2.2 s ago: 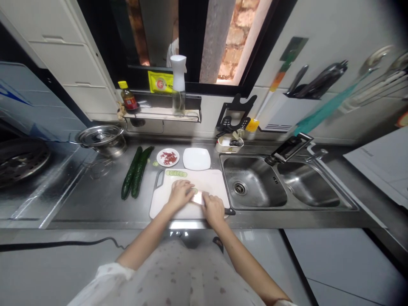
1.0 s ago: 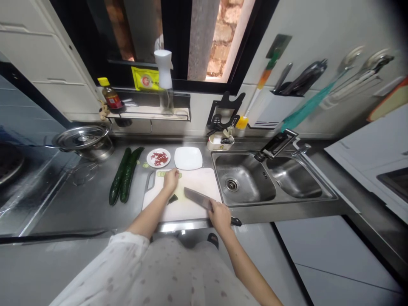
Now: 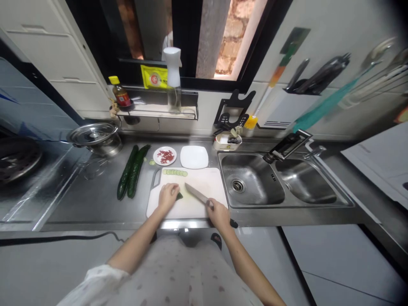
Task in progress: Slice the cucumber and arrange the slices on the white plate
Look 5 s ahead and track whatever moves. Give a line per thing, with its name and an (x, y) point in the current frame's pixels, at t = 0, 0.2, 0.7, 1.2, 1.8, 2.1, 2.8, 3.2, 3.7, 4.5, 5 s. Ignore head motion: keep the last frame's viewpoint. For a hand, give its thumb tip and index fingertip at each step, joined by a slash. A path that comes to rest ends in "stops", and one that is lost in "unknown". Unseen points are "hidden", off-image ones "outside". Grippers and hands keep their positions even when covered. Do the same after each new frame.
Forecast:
kitchen knife: (203, 198) (202, 198) (202, 197) (201, 198) (201, 194) (203, 195) (204, 194) (203, 194) (202, 195) (192, 202) (192, 203)
dark green cucumber end piece: (178, 196) (178, 196) (167, 190) (148, 177) stops
cucumber slice: (185, 173) (185, 173) (185, 173) (185, 173) (185, 173) (185, 173) (185, 175) (177, 189) stops
left hand: (178, 187)/(178, 186) (182, 197)/(181, 190) (170, 191)/(168, 185) (152, 177)/(147, 172) (162, 178)/(160, 172) (180, 177)/(180, 173) (183, 176)/(186, 175) (176, 187)/(178, 186) (172, 187)/(173, 185) stops
right hand: (209, 204)/(208, 200) (206, 203)/(207, 200) (206, 202)/(206, 202) (205, 202)/(205, 204) (205, 201)/(206, 204) (207, 200)/(207, 203) (208, 199)/(209, 201) (208, 200)/(208, 199) (208, 201)/(209, 202) (199, 206)/(199, 207) (199, 207)/(199, 208)

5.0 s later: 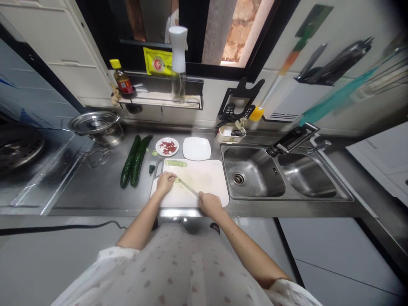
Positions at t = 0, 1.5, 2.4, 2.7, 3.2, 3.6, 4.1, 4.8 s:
kitchen knife: (194, 193) (192, 190) (192, 189) (192, 188) (192, 187) (193, 186) (193, 186) (203, 189)
right hand: (201, 197)/(201, 198) (201, 195)/(197, 195) (200, 195)/(197, 195) (200, 191)/(198, 192) (199, 190)/(198, 191) (201, 188)/(199, 190) (202, 190)/(200, 191) (210, 194)/(210, 196)

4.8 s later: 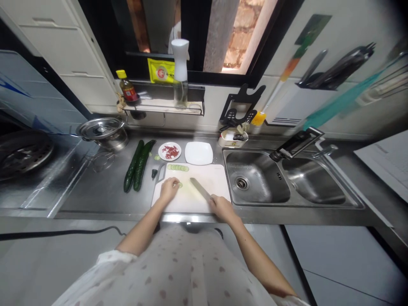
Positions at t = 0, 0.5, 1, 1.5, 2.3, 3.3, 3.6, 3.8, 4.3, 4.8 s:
kitchen knife: (205, 194) (206, 193) (206, 192) (207, 192) (207, 193) (196, 200) stops
cucumber slice: (180, 184) (171, 174) (170, 173) hidden hidden (169, 174) stops
cucumber slice: (187, 169) (187, 169) (187, 169) (187, 169) (184, 178) (180, 185) stops
left hand: (179, 184)/(179, 183) (168, 173)/(169, 172) (167, 172)/(169, 171) (186, 170)/(186, 168) (181, 178)/(182, 176) (175, 183)/(175, 183) stops
right hand: (212, 200)/(212, 202) (211, 200)/(212, 202) (211, 198)/(212, 201) (212, 199)/(212, 201) (212, 198)/(212, 200) (202, 206)/(202, 208) stops

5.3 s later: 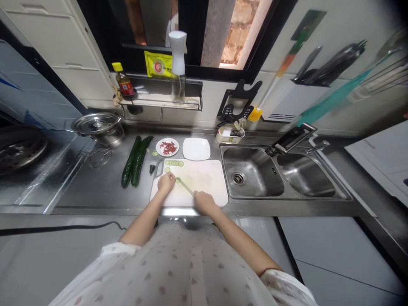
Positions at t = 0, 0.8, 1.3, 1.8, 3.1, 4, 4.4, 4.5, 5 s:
kitchen knife: (191, 191) (192, 192) (191, 191) (191, 192) (194, 191) (195, 193) (199, 190) (202, 189) (202, 187)
cucumber slice: (178, 180) (178, 180) (178, 180) (178, 180) (178, 180) (178, 180) (178, 179) (178, 179) (172, 174)
right hand: (198, 198)/(195, 198) (199, 199)/(196, 199) (198, 198)/(195, 198) (199, 198)/(196, 199) (203, 198)/(200, 198) (203, 200)/(201, 200) (204, 197)/(205, 198) (205, 194)/(206, 196) (206, 192)/(206, 194)

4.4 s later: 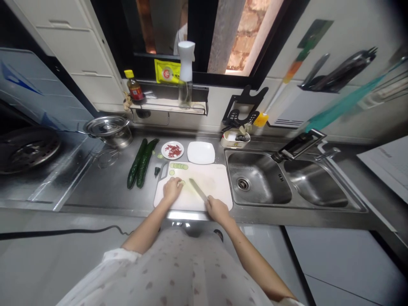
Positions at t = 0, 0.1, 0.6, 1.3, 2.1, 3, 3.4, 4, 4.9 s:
cucumber slice: (182, 182) (182, 182) (176, 177) (173, 173) hidden hidden (172, 173) stops
cucumber slice: (186, 167) (186, 167) (186, 167) (186, 167) (186, 167) (187, 172) (184, 182) stops
left hand: (181, 183)/(181, 181) (181, 183)/(181, 181) (175, 177)/(174, 176) (169, 174)/(171, 173) (178, 170)/(180, 167) (183, 171)/(185, 169) (181, 182)/(182, 180) stops

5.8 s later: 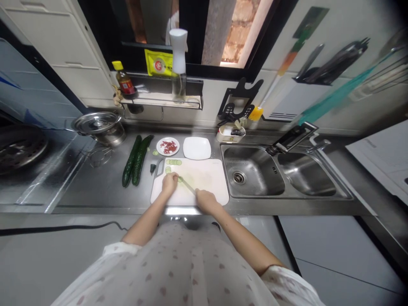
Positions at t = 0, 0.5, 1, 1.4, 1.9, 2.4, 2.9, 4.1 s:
kitchen knife: (193, 190) (195, 193) (193, 190) (194, 190) (193, 189) (193, 188) (195, 188) (203, 186)
right hand: (200, 196)/(197, 195) (203, 199)/(200, 198) (200, 196)/(197, 195) (201, 198)/(198, 197) (201, 198)/(198, 196) (201, 192)/(199, 192) (203, 192)/(200, 192) (207, 192)/(207, 192)

